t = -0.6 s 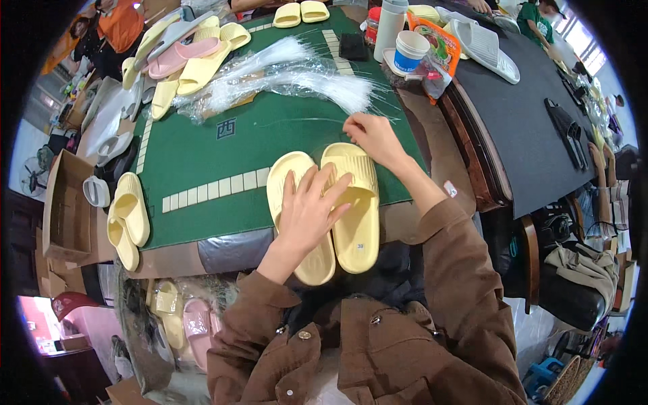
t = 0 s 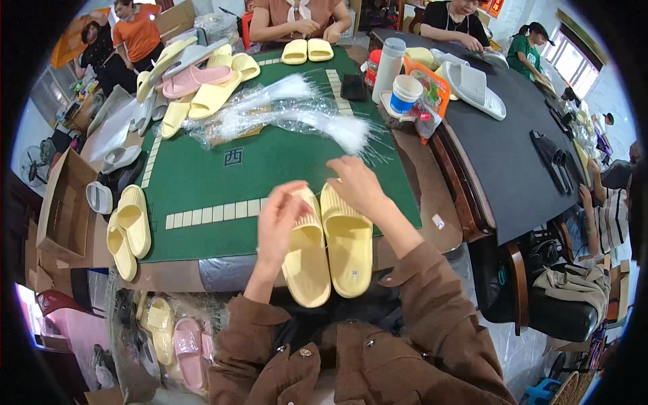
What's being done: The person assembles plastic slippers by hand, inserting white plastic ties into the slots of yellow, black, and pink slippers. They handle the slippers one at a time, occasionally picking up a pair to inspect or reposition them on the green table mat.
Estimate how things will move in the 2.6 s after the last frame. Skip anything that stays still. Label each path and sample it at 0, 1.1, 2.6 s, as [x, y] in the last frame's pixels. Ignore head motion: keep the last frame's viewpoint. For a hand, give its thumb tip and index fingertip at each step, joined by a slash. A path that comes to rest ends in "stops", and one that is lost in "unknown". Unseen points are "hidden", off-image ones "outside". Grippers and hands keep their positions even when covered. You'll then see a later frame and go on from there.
left hand: [298, 198]/[304, 186] [305, 184]/[306, 166] [307, 185]/[307, 184]
right hand: [332, 176]/[333, 170] [320, 182]/[317, 182] [323, 183]/[317, 183]

